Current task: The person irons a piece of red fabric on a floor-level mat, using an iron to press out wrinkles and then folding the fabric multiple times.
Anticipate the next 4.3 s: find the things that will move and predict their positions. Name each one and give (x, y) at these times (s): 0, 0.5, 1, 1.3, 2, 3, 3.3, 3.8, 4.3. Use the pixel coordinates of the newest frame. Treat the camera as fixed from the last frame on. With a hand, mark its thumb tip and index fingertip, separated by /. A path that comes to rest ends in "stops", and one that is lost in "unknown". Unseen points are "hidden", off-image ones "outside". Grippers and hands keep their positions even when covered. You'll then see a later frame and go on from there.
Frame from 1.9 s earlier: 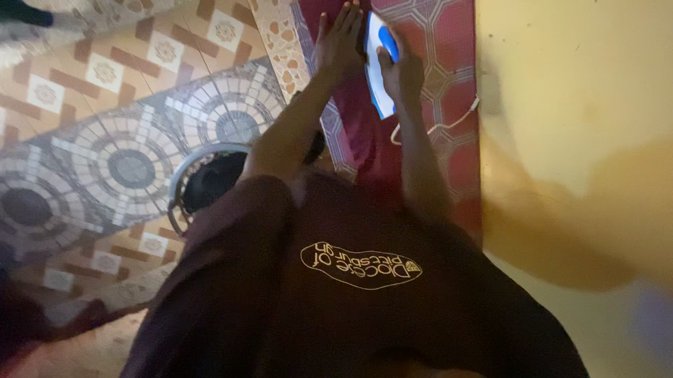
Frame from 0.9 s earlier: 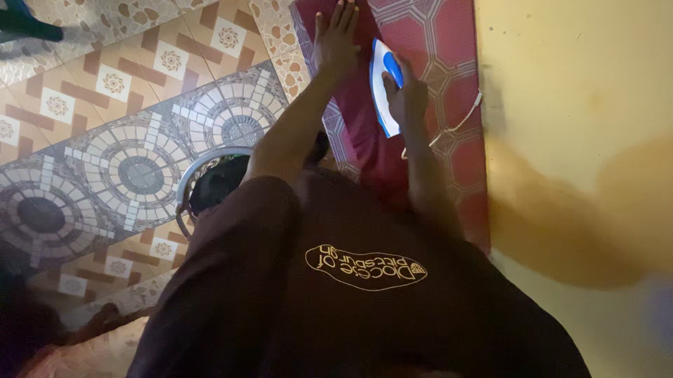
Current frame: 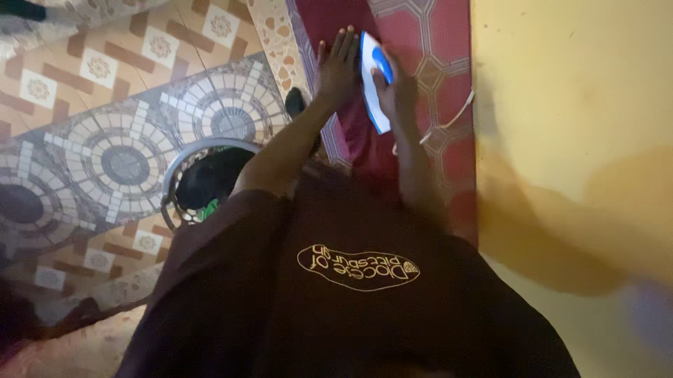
white and blue electric iron: (377, 82) (430, 46) (442, 39) (435, 35) stops
dark red fabric: (356, 90) (356, 90) (356, 90) (356, 90) (359, 96) (340, 77) (338, 76) (344, 71) (340, 67)
left hand: (363, 60)/(358, 22) (328, 75)/(323, 52) (340, 80)/(326, 77) (344, 86)/(328, 80) (348, 85)/(335, 85) (321, 26)/(317, 30) (323, 69)/(317, 68) (326, 7)/(315, 11) (328, 20)/outside
right hand: (373, 66)/(388, 46) (431, 47)/(444, 40) (425, 44)/(450, 28) (410, 68)/(419, 71) (378, 62)/(402, 41) (364, 3)/outside (361, 54)/(382, 34) outside outside

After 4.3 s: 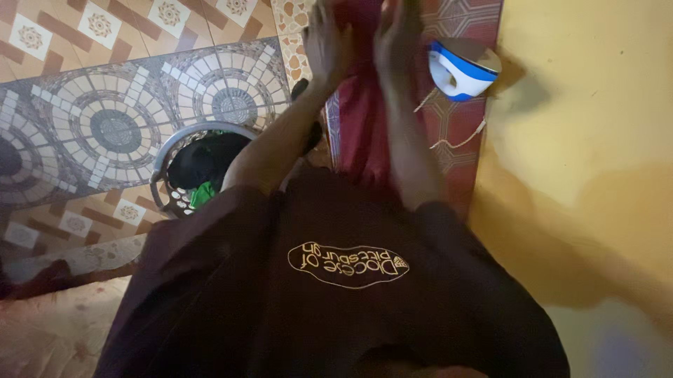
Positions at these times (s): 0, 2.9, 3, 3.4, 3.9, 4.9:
white and blue electric iron: (463, 69) (351, 77) (349, 86) (344, 82) (353, 81) (351, 110)
right hand: (387, 1)/outside (347, 58)/(361, 32) (345, 67)/(358, 40) (341, 65)/(352, 37) (348, 61)/(358, 33) (347, 94)/(360, 69)

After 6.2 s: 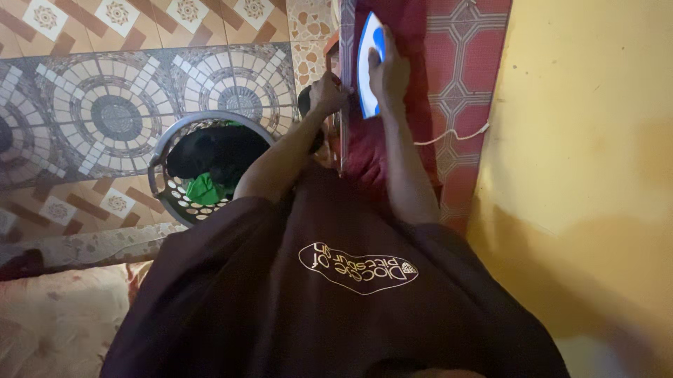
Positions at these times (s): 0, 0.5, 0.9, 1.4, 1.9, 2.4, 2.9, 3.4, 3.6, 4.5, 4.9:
white and blue electric iron: (372, 64) (372, 59) (369, 64) (369, 66) (369, 77) (369, 94) (368, 103) (364, 104) (365, 79) (364, 111) (370, 107)
left hand: (351, 88)/(337, 82) (354, 87)/(339, 79) (349, 90)/(340, 80) (346, 87)/(340, 78) (347, 85)/(338, 77) (347, 89)/(336, 77) (348, 87)/(335, 76) (347, 88)/(334, 78) (347, 86)/(333, 77) (347, 70)/(326, 61) (357, 58)/(334, 52)
right hand: (370, 50)/(386, 24) (368, 42)/(382, 17) (365, 50)/(378, 24) (363, 52)/(377, 26) (364, 61)/(380, 38) (368, 79)/(387, 59) (364, 87)/(381, 66) (361, 91)/(376, 69) (362, 67)/(378, 44) (359, 100)/(375, 79) (368, 90)/(383, 70)

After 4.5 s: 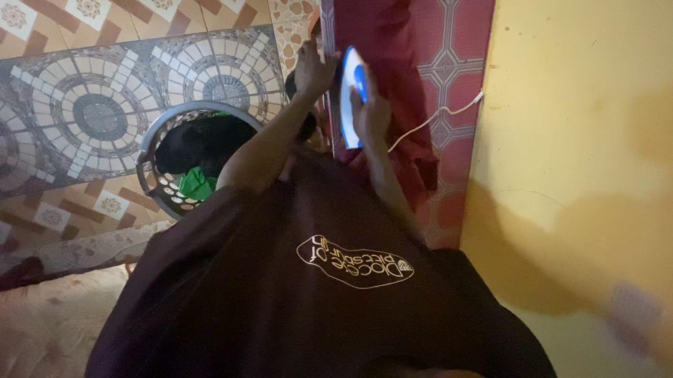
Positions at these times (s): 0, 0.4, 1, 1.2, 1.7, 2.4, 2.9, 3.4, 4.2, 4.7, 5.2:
white and blue electric iron: (355, 97) (362, 92) (359, 75) (360, 86) (410, 73) (395, 61) (389, 31) (393, 20) (403, 37) (392, 22) (390, 19)
left hand: (336, 53)/(314, 44) (347, 40)/(322, 34) (348, 39)/(325, 33) (347, 37)/(323, 29) (348, 90)/(325, 75) (361, 89)/(360, 45) (366, 17)/outside (364, 21)/outside (366, 19)/outside (361, 32)/outside (368, 33)/outside
right hand: (349, 85)/(365, 63) (358, 75)/(373, 52) (354, 63)/(371, 42) (355, 73)/(372, 50) (409, 67)/(428, 66) (393, 42)/(410, 31) (386, 16)/(404, 7) (392, 3)/outside (401, 25)/(420, 11) (387, 11)/outside (386, 3)/outside

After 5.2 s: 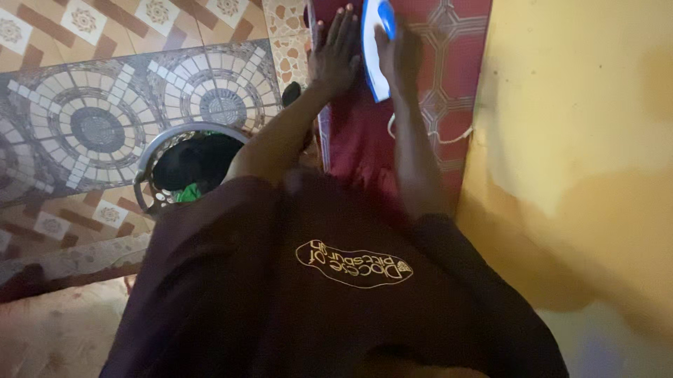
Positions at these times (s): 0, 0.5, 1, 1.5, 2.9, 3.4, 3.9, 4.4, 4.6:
white and blue electric iron: (380, 44) (383, 59) (373, 20) (383, 78) (385, 52) (385, 40) (388, 83) (391, 99) (386, 58)
left hand: (359, 57)/(353, 15) (360, 59)/(351, 16) (357, 56)/(350, 13) (362, 57)/(350, 12) (359, 39)/(357, 1) (358, 40)/(358, 1) (360, 39)/outside (359, 42)/(357, 4) (355, 75)/(350, 36)
right hand: (375, 30)/(390, 12) (378, 43)/(396, 28) outside (381, 64)/(398, 53) (379, 38)/(399, 22) (381, 25)/(402, 10) (383, 74)/(400, 60) (385, 88)/(400, 72) (383, 47)/(406, 27)

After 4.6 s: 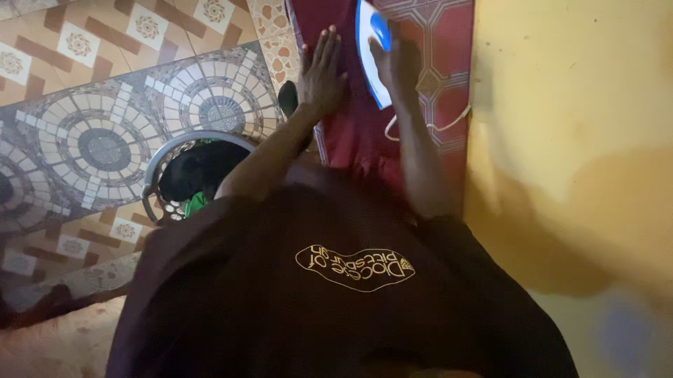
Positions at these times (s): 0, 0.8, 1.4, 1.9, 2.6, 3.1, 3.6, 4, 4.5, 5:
white and blue electric iron: (375, 51) (369, 47) (374, 53) (382, 61) (385, 89) (385, 94) (383, 90) (385, 84) (387, 91) (395, 89)
left hand: (346, 72)/(337, 32) (344, 62)/(326, 22) (342, 57)/(324, 19) (342, 57)/(323, 17) (342, 56)/(323, 17) (348, 57)/(328, 19) (367, 97)/(354, 56) (368, 99)/(357, 55) (369, 96)/(355, 53) (370, 94)/(356, 50)
right hand: (371, 40)/(393, 17) (364, 37)/(380, 17) (367, 42)/(385, 29) (377, 50)/(394, 34) (381, 76)/(395, 61) (379, 83)/(394, 65) (378, 81)/(392, 61) (380, 75)/(397, 60) (383, 81)/(398, 63) (388, 64)/(407, 45)

